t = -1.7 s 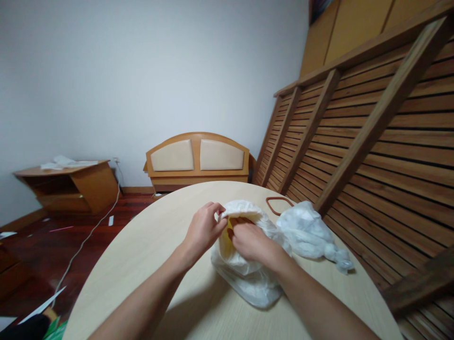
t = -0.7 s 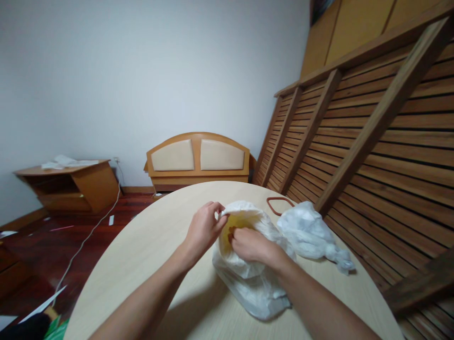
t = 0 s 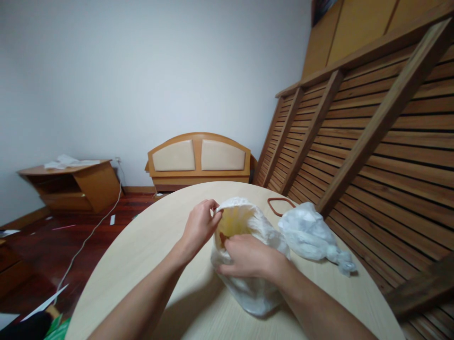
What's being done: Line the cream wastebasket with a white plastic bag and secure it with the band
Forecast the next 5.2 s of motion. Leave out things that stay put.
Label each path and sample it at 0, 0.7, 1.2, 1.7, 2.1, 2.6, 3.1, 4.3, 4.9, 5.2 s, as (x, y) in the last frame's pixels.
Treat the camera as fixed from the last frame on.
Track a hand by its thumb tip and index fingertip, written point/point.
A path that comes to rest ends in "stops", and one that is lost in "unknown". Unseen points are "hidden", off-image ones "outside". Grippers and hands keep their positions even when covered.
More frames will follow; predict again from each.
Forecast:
cream wastebasket: (241, 246) (238, 244) (237, 244) (242, 243) (238, 248) (235, 255) (235, 265) (229, 270) (231, 264) (232, 253)
white plastic bag: (249, 259) (244, 250) (241, 251) (247, 249) (243, 254) (235, 261) (234, 274) (230, 281) (228, 269) (228, 259)
left hand: (218, 212)/(218, 214) (213, 210)/(216, 210) (208, 212)/(212, 212) (224, 222)/(220, 211) (217, 218)/(223, 211) (228, 219)/(224, 208) (218, 223)/(225, 221) (229, 223)/(231, 225) (225, 218)/(229, 218) (222, 214)/(226, 214)
right hand: (219, 265)/(229, 256) (228, 259)/(228, 253) (246, 213)/(245, 210) (252, 212)/(246, 208) (244, 220)/(239, 207) (245, 220)/(237, 217) (248, 221)/(242, 215) (243, 222)/(234, 214) (242, 216)/(236, 217) (244, 217)/(239, 207)

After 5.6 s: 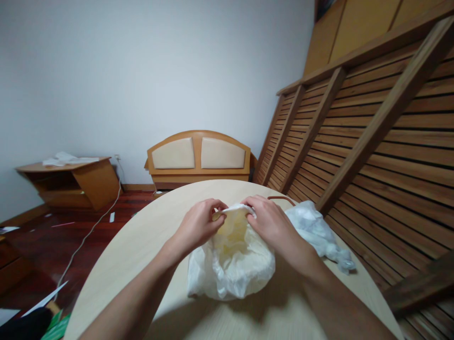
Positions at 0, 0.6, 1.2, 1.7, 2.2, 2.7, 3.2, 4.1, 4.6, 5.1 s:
cream wastebasket: (236, 251) (233, 242) (233, 241) (234, 240) (230, 241) (231, 241) (232, 241) (236, 246) stops
white plastic bag: (231, 257) (229, 249) (229, 249) (229, 248) (228, 249) (229, 248) (230, 247) (235, 257) stops
left hand: (223, 216)/(227, 214) (217, 213)/(220, 213) (213, 210)/(216, 209) (214, 212)/(217, 209) (212, 209)/(215, 208) (212, 206)/(215, 206) (213, 206)/(216, 205) (229, 208)/(228, 203) (225, 212)/(229, 208) (215, 207)/(217, 204)
right hand: (252, 213)/(240, 209) (231, 216)/(230, 216) (234, 251)/(231, 253) (229, 253)/(228, 254) unknown

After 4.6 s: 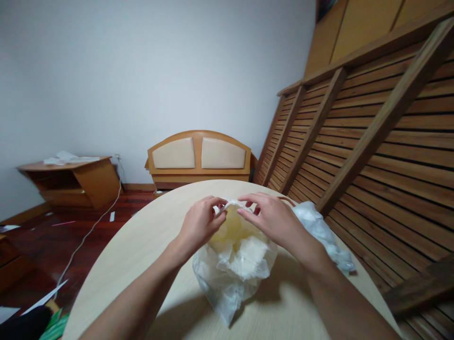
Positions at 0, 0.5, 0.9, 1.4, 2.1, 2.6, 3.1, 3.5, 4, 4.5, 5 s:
white plastic bag: (233, 261) (232, 258) (236, 258) (240, 258) (239, 255) (237, 253) (240, 252) (240, 253) stops
brown rim band: (284, 202) (284, 202) (284, 202) (284, 202) (284, 202) (284, 202) (269, 203) (255, 186) (230, 190) (229, 194) (246, 218)
left hand: (224, 213)/(228, 209) (215, 208)/(217, 205) (215, 209)/(216, 207) (229, 212)/(219, 193) (229, 239)/(221, 194) (226, 223)/(227, 216) (231, 225)/(229, 228) (230, 224)/(228, 226) (212, 187)/(213, 191) (213, 192)/(210, 194) (225, 199)/(227, 200)
right hand: (240, 210)/(238, 202) (251, 205)/(253, 198) (254, 210)/(250, 210) (252, 203)/(249, 204) (247, 229)/(245, 194) (274, 208)/(271, 207) (270, 214)/(268, 215) (267, 194)/(262, 191) (252, 207)/(242, 206) (256, 195)/(251, 193) (254, 191)/(249, 186)

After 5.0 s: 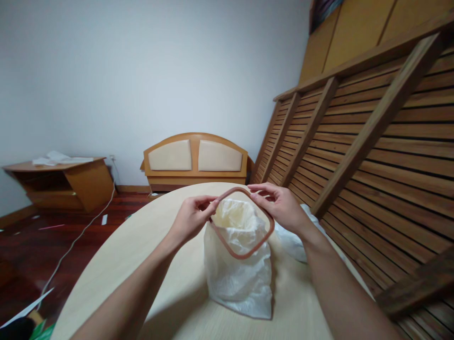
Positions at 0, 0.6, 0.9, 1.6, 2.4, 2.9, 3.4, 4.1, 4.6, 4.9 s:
brown rim band: (242, 223) (238, 238) (244, 206) (240, 206) (239, 211) (237, 211) (237, 211) (238, 213) (234, 214) (234, 214)
left hand: (221, 202)/(223, 203) (231, 206)/(228, 200) (221, 198)/(218, 189) (225, 223)/(221, 217) (224, 227)/(226, 202) (222, 225)/(224, 199) (223, 225)/(224, 199) (223, 227)/(225, 200) (221, 229)/(223, 201) (222, 232)/(223, 201)
right hand: (250, 195)/(246, 189) (244, 205)/(242, 204) (256, 188)/(256, 190) (251, 200)/(247, 200) (249, 204)/(250, 208) (248, 205)/(248, 209) (250, 206)/(247, 212) (243, 204)/(239, 198) (231, 226)/(234, 197) (230, 229)/(234, 198)

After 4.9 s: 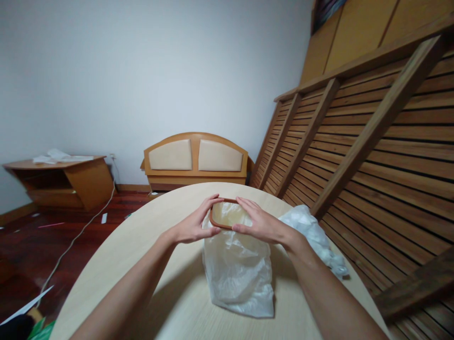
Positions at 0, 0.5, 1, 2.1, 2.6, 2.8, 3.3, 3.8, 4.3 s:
cream wastebasket: (235, 248) (235, 248) (235, 248) (235, 248) (234, 251) (235, 252) (235, 249) (231, 238) (232, 239)
white plastic bag: (238, 260) (238, 260) (238, 260) (238, 260) (238, 262) (238, 264) (237, 262) (232, 246) (232, 248)
left hand: (222, 231)/(223, 201) (221, 232)/(223, 201) (224, 214)/(224, 198) (227, 226)/(226, 203) (227, 228)/(225, 205) (227, 228)/(224, 205) (226, 250)/(211, 217) (221, 258)/(211, 222) (225, 284)/(213, 224)
right hand: (230, 229)/(234, 198) (231, 233)/(234, 199) (231, 234)/(233, 199) (230, 237)/(233, 200) (229, 237)/(233, 200) (230, 236)/(236, 199) (243, 247)/(261, 213) (233, 267)/(234, 238) (246, 281)/(240, 234)

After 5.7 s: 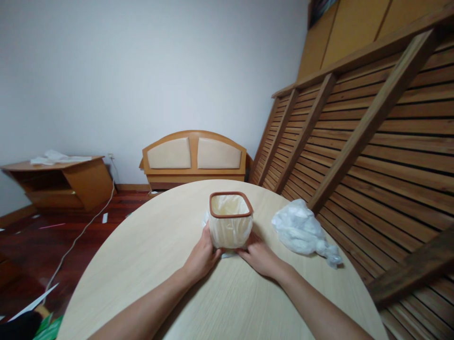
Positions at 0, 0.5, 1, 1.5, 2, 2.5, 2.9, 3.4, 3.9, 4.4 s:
cream wastebasket: (231, 226) (227, 225) (229, 222) (244, 187) (261, 186) (269, 190) (269, 191) (274, 193) stops
white plastic bag: (230, 229) (227, 229) (230, 226) (241, 189) (259, 188) (266, 192) (265, 192) (270, 195) stops
brown rim band: (231, 205) (228, 204) (228, 199) (246, 167) (264, 170) (273, 176) (274, 176) (277, 179) stops
left hand: (221, 248)/(213, 219) (219, 243)/(207, 216) (220, 246)/(207, 215) (218, 246)/(215, 225) (219, 243)/(220, 232) (219, 245)/(221, 234) (220, 248)/(222, 236) (224, 258)/(227, 241) stops
right hand: (236, 250)/(231, 232) (238, 233)/(245, 206) (241, 211)/(237, 210) (254, 177)/(252, 176) (269, 178)/(268, 177) (280, 183)/(278, 182) (272, 188)/(270, 181) (235, 262)/(237, 239) unknown

